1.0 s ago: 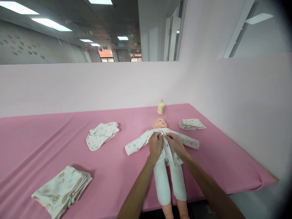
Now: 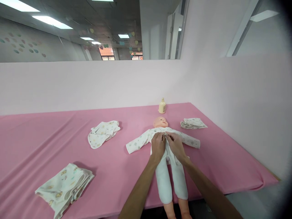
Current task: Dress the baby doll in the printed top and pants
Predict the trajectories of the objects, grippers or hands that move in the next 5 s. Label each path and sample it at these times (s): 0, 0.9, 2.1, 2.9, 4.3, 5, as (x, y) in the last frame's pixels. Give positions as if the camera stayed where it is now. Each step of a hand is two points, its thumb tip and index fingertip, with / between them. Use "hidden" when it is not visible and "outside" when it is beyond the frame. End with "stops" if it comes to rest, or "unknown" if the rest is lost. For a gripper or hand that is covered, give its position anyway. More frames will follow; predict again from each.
left hand: (164, 136)/(166, 135) (163, 137)/(166, 138) (163, 133)/(164, 138) (160, 144)/(160, 146) (156, 143)/(158, 145) (164, 148)/(167, 149)
right hand: (167, 135)/(163, 133) (165, 141)/(162, 133) (164, 144)/(165, 135) (169, 148)/(166, 148) (174, 150)/(176, 155) (170, 146)/(166, 148)

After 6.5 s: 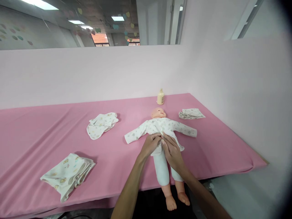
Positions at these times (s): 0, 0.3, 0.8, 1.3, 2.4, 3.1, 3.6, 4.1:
left hand: (160, 138)/(162, 143) (161, 135)/(160, 141) (162, 135)/(162, 140) (162, 135)/(161, 141) (163, 136)/(163, 142) (158, 155)/(162, 154) (158, 155)/(162, 155) (159, 154)/(162, 148)
right hand: (164, 143)/(160, 134) (163, 145)/(159, 136) (163, 145)/(160, 136) (166, 145)/(163, 133) (166, 145)/(166, 134) (182, 152)/(176, 148) (173, 152)/(171, 150) (170, 150)/(169, 153)

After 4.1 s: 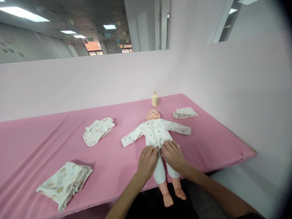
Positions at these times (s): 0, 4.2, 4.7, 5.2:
white printed baby top: (156, 133) (141, 135) (145, 128) (145, 128)
left hand: (155, 154)/(158, 148) (145, 120)/(147, 120) (147, 121)/(149, 122) (144, 124)/(149, 122)
right hand: (166, 149)/(164, 152) (150, 118)/(151, 121) (149, 119)/(150, 121) (149, 122)/(147, 123)

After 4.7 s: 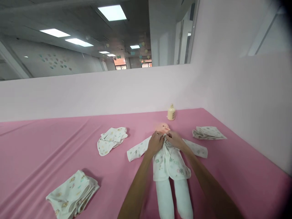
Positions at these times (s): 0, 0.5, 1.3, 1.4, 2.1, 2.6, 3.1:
white printed baby top: (168, 157) (168, 157) (174, 158) stops
white printed baby pants: (209, 133) (209, 133) (209, 133) (206, 134) (199, 215) (173, 158) outside
left hand: (163, 137)/(166, 139) (159, 141)/(166, 139) (152, 162)/(158, 157) (153, 162)/(159, 157) (169, 166)/(172, 163) (149, 138)/(157, 138) (135, 120)/(133, 117)
right hand: (166, 135)/(167, 138) (166, 139)/(163, 139) (207, 136)/(205, 135) (208, 131)/(208, 132) (212, 187)/(216, 190) (185, 156)/(185, 141) (201, 119)/(200, 124)

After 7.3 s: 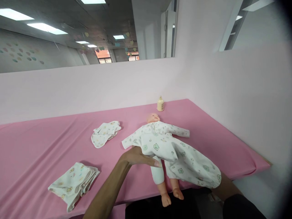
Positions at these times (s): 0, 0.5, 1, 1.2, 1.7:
white printed baby pants: (178, 157) (177, 160) (160, 149) (163, 153) (144, 150)
left hand: (157, 165)/(163, 153) (174, 176)/(173, 171) (144, 140)/(149, 135) (154, 146)/(157, 138) (135, 141)/(138, 139)

